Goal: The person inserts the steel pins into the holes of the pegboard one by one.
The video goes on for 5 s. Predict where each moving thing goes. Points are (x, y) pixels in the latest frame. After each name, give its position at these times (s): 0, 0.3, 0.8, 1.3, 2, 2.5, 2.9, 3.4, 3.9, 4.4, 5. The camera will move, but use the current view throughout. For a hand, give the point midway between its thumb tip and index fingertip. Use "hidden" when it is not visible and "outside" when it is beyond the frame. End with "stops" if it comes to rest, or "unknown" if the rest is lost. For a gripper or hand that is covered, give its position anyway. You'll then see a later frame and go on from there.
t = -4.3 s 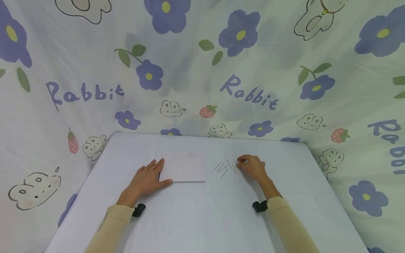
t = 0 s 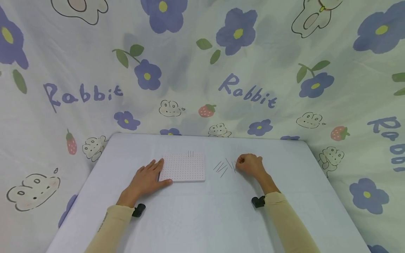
steel pin: (235, 167) (232, 164) (222, 161) (211, 158) (198, 156) (196, 155) stops
right hand: (233, 165) (229, 163) (219, 158) (207, 153) (192, 151) (192, 150) (190, 150) (190, 151) stops

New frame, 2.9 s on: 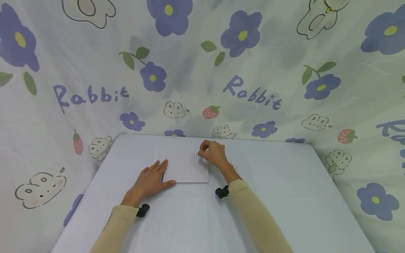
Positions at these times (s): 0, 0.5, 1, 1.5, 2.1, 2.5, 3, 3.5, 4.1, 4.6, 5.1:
right hand: (194, 152) (194, 152) (193, 153) (193, 155) (193, 155) (193, 155) (194, 154) (201, 152) (218, 151) (227, 156) (230, 164)

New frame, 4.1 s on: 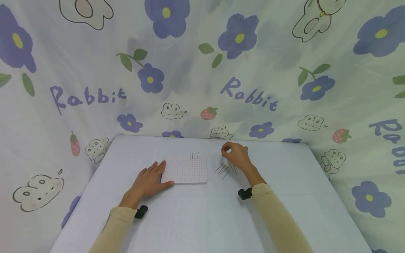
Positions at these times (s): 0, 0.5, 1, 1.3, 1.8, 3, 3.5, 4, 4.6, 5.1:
steel pin: (235, 169) (235, 169) (235, 169) (234, 169) (233, 166) (233, 166) (233, 167) (233, 167) (232, 164) (224, 160)
right hand: (216, 152) (225, 157) (228, 165) (228, 168) (228, 169) (231, 169) (231, 169) (232, 170) (230, 164) (219, 157)

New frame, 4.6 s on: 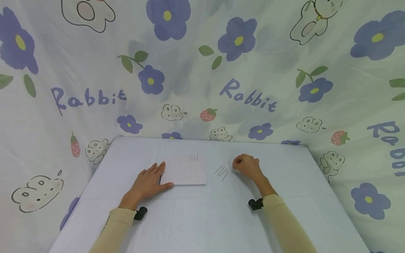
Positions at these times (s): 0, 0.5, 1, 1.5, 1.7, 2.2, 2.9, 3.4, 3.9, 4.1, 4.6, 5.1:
steel pin: (232, 165) (223, 162) (212, 159) (204, 158) (202, 158) (200, 158) stops
right hand: (229, 165) (219, 158) (207, 155) (199, 154) (197, 153) (194, 154) (193, 155) (193, 156) (193, 157) (193, 156) (202, 152) (216, 154)

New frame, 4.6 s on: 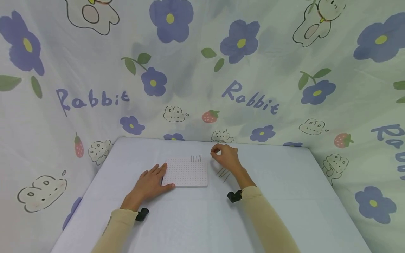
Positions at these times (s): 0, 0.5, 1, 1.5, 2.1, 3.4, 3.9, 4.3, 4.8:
steel pin: hidden (232, 169) (232, 169) (231, 169) (230, 167) (228, 168) (226, 163) (222, 158) (213, 150)
right hand: (204, 154) (218, 156) (225, 165) (225, 168) (225, 168) (226, 170) (223, 164) (218, 159) (209, 152)

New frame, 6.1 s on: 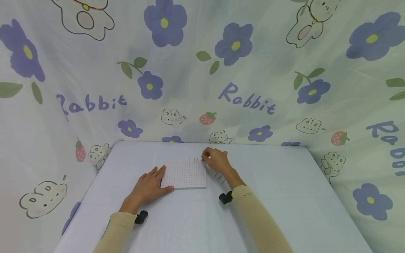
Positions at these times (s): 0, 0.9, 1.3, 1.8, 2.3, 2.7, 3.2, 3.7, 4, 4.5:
right hand: (195, 158) (195, 160) (195, 161) (194, 161) (202, 159) (212, 162) (213, 169) (212, 173) stops

